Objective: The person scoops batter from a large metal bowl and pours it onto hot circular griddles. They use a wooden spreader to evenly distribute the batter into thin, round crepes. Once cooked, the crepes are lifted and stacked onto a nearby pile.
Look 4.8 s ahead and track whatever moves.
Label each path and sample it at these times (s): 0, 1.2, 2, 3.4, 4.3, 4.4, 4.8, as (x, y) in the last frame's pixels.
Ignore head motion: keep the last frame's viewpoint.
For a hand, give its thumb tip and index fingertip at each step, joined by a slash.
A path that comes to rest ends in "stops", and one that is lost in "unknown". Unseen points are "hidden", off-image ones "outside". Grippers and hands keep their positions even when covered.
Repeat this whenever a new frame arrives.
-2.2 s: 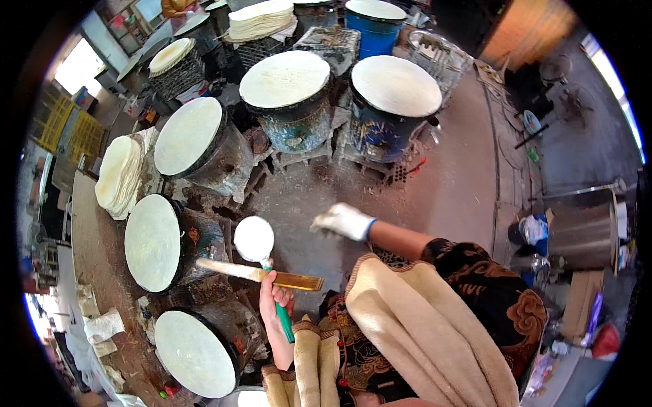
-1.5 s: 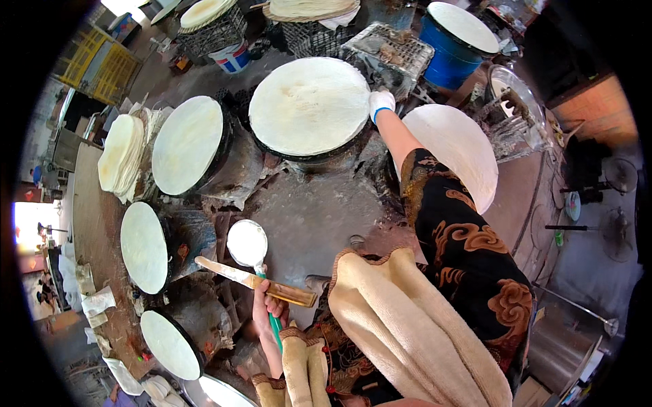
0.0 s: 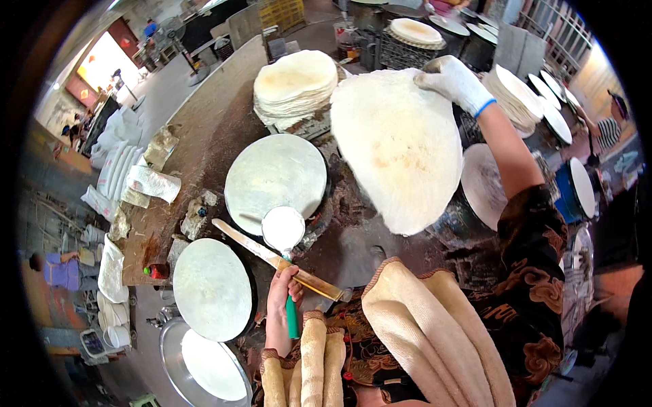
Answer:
metal ladle with green handle: (286, 250) (258, 219) (272, 206) (513, 208) (495, 153) (490, 153) (485, 149)
long wooden spreader: (277, 260) (256, 230) (261, 213) (501, 246) (501, 184) (502, 201) (492, 180)
thin round crepe: (397, 148) (294, 78) (299, 74) stops
left hand: (295, 266)/(291, 269) (268, 227)/(266, 223) (281, 220)/(280, 224) (510, 213)/(510, 213) (474, 148)/(493, 150) (469, 148)/(489, 149) (464, 147)/(484, 147)
right hand: (418, 78)/(425, 78) (297, 100)/(293, 96) (295, 202)/(289, 198) (484, 268)/(478, 266) (485, 202)/(482, 204) (490, 219)/(489, 221) (477, 198)/(474, 203)

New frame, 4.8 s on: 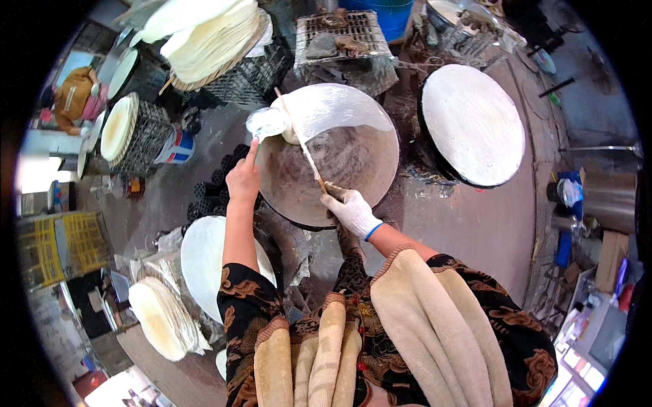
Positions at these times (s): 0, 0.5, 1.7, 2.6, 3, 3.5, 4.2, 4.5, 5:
metal ladle with green handle: (259, 134) (254, 173) (287, 234) (314, 250) (241, 307) (257, 321) (239, 323) (239, 347) (247, 342)
long wooden spreader: (306, 151) (317, 140) (292, 162) (286, 160) (313, 145) (296, 164) (319, 221) (336, 193) (312, 203)
left hand: (250, 166)/(256, 139) (256, 204)/(250, 176) (306, 259)/(284, 243) (339, 269)/(309, 254) (261, 318)/(273, 324) (270, 331)/(283, 335) (246, 333)/(241, 313) (248, 356)/(241, 336) (257, 356)/(248, 334)
right hand: (325, 200)/(329, 191) (357, 169)/(359, 164) (343, 144)/(338, 140) (331, 122)/(326, 119) (352, 110)/(343, 108) (340, 116)/(335, 114) (376, 246)/(374, 237) (377, 229)/(381, 218) (356, 229)/(358, 218)

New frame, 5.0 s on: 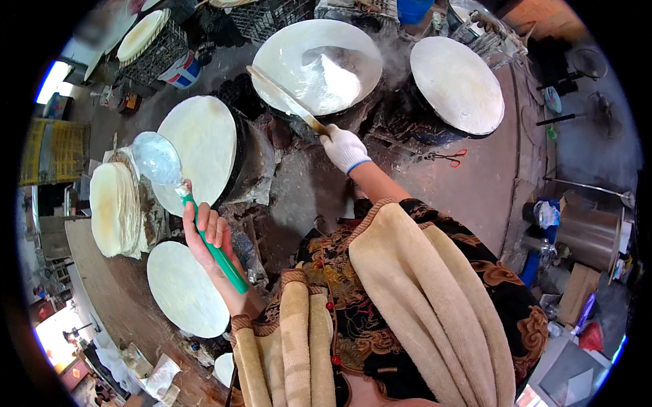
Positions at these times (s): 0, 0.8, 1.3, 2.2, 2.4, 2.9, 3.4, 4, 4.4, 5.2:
metal ladle with green handle: (181, 187) (199, 155) (215, 139) (262, 144) (279, 148) (274, 141) (280, 90) (282, 90) (242, 65) (260, 236)
long wooden spreader: (292, 103) (359, 75) (362, 64) (343, 62) (358, 62) (358, 47) (362, 71) (309, 78) (302, 114) (343, 121)
left hand: (184, 207)/(186, 182) (201, 176)/(206, 150) (216, 161)/(224, 138) (261, 161)/(269, 146) (278, 160)/(287, 149) (276, 150)/(282, 144) (286, 94)/(286, 98) (286, 88)/(287, 93) (248, 71)/(251, 67) (271, 241)/(271, 240)
right hand: (325, 137)/(330, 133) (391, 109)/(396, 111) (395, 99)/(399, 100) (347, 84)/(344, 83) (371, 87)/(367, 84) (375, 74)/(374, 72) (379, 110)/(378, 103) (346, 112)/(342, 112) (345, 133)/(339, 126) (382, 103)/(374, 102)

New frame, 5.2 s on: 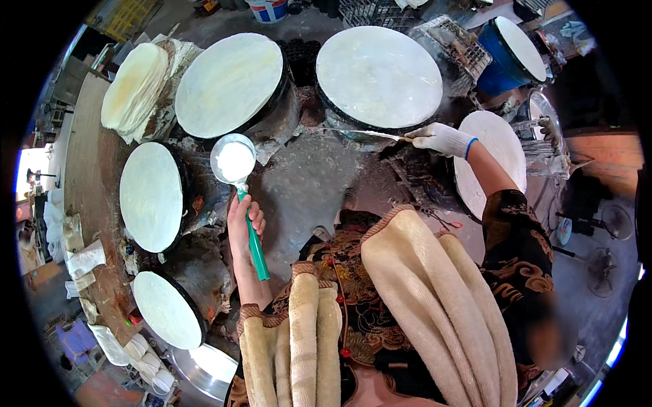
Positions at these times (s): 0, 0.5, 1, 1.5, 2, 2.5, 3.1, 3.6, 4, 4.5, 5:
metal ladle with green handle: (240, 186) (251, 218) (288, 227) (302, 222) (326, 246) (317, 254) (255, 280) (198, 291) (170, 285) (155, 273) (162, 280)
long wooden spreader: (372, 134) (370, 132) (305, 194) (293, 232) (320, 255) (312, 262) (250, 286) (198, 299) (174, 293) (157, 280) (164, 289)
thin round crepe: (494, 153) (494, 153) (494, 153) (494, 153) (471, 153) (504, 164) (448, 160) (258, 165) (147, 106) (113, 85) (132, 83)
left hand: (247, 196)/(247, 195) (255, 224)/(256, 227) (286, 232)/(290, 238) (306, 241)/(305, 224) (332, 258)/(327, 243) (320, 265)/(323, 265) (265, 286)/(265, 291) (212, 298)/(214, 300) (181, 289)/(185, 290) (164, 277)/(168, 279) (170, 286)/(175, 290)
right hand: (415, 141)/(408, 136) (411, 138)/(417, 136) (351, 234)/(348, 213) (458, 203)/(453, 204) (508, 181)/(516, 183) (533, 175)/(534, 170) (479, 134)/(488, 122) (216, 114)/(238, 86) (110, 73)/(117, 61) (115, 72)/(109, 72) (156, 74)/(152, 73)

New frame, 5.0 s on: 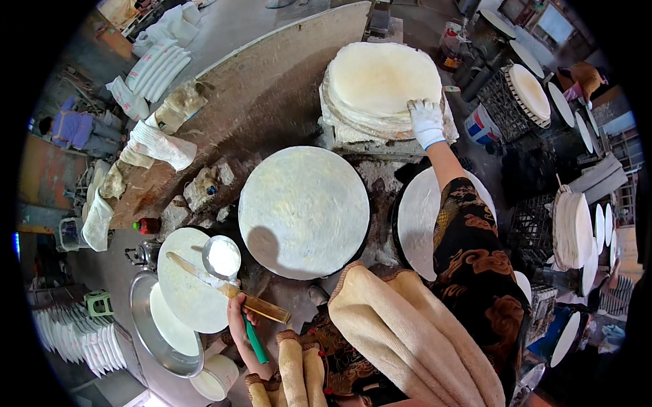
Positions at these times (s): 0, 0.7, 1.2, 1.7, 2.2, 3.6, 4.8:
metal ladle with green handle: (231, 280) (200, 309) (191, 340) (199, 340) (141, 335) (166, 342) outside
long wooden spreader: (227, 289) (189, 311) (183, 323) (193, 335) (158, 339) (208, 309) outside
left hand: (236, 295)/(239, 303) (214, 313)/(215, 312) (192, 339)/(197, 340) (203, 340)/(204, 340) (145, 335)/(145, 334) (166, 348)/(169, 346) outside
right hand: (413, 113)/(410, 104) (233, 320)/(223, 308) (197, 321)/(195, 315) (201, 335)/(206, 331) (176, 349)/(181, 347) (263, 327)/(252, 315) outside

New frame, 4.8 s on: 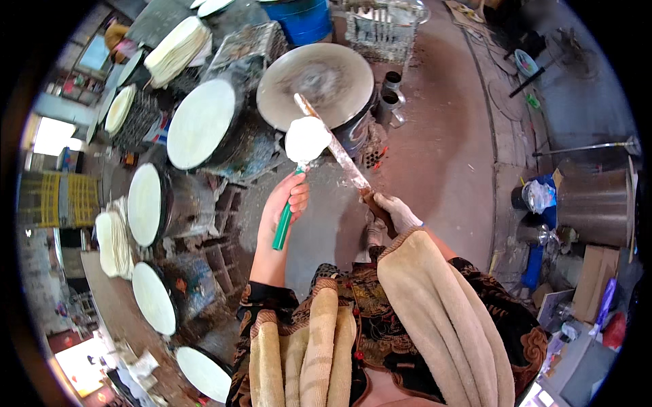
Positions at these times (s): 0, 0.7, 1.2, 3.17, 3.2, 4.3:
metal ladle with green handle: (301, 167) (333, 63) (311, 61) (265, 144) (266, 149) (267, 175)
long wooden spreader: (338, 153) (376, 104) (342, 74) (295, 101) (298, 103) (316, 103)
left hand: (302, 175)/(305, 173) (332, 74)/(333, 69) (294, 77)/(309, 60) (275, 167)/(261, 149) (276, 171)/(262, 153) (278, 187)/(256, 178)
right hand: (377, 194)/(367, 201) (386, 141)/(385, 145) (338, 111)/(346, 111) (345, 98)/(342, 100) (349, 99)/(347, 102) (359, 64)/(360, 68)

